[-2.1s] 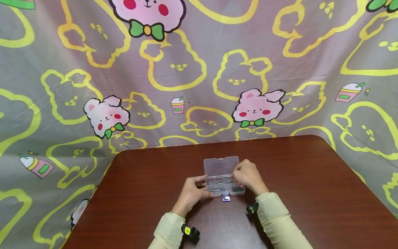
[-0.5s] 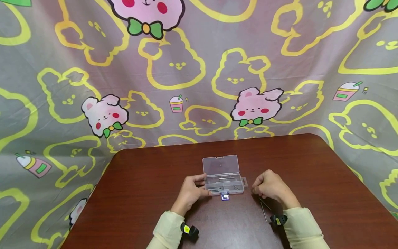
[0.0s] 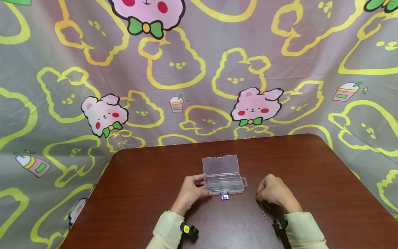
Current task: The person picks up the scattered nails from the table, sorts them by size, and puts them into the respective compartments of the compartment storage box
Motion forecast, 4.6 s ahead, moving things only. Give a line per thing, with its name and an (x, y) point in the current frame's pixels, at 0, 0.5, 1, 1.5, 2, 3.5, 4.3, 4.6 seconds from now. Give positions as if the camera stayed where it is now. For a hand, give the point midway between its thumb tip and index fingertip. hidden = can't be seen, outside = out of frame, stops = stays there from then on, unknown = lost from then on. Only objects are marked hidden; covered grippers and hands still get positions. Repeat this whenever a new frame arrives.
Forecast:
silver nail: (267, 205) (269, 204) (270, 203) (272, 201) (269, 194) (251, 176) (235, 175) (230, 176)
right hand: (260, 198) (259, 198) (260, 199) (261, 193) (264, 187) (248, 177) (239, 176) (235, 176)

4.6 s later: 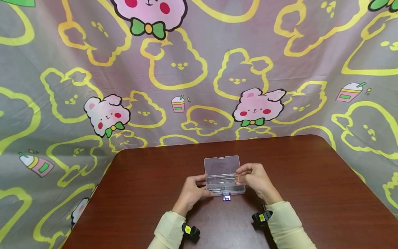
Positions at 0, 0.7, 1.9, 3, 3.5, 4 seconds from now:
silver nail: (232, 176) (228, 178) (215, 186) (216, 190) stops
right hand: (237, 177) (233, 176) (220, 182) (243, 190) (253, 197) (260, 203)

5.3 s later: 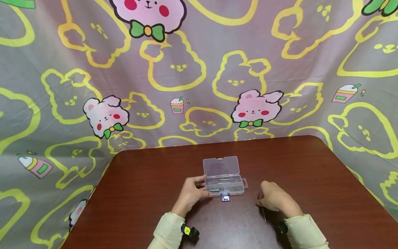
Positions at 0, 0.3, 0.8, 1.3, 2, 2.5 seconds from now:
long silver nail: (264, 214) (265, 211) (257, 205) (249, 195) (238, 183) (233, 178)
right hand: (261, 204) (262, 202) (258, 195) (252, 190) (246, 183) (242, 178)

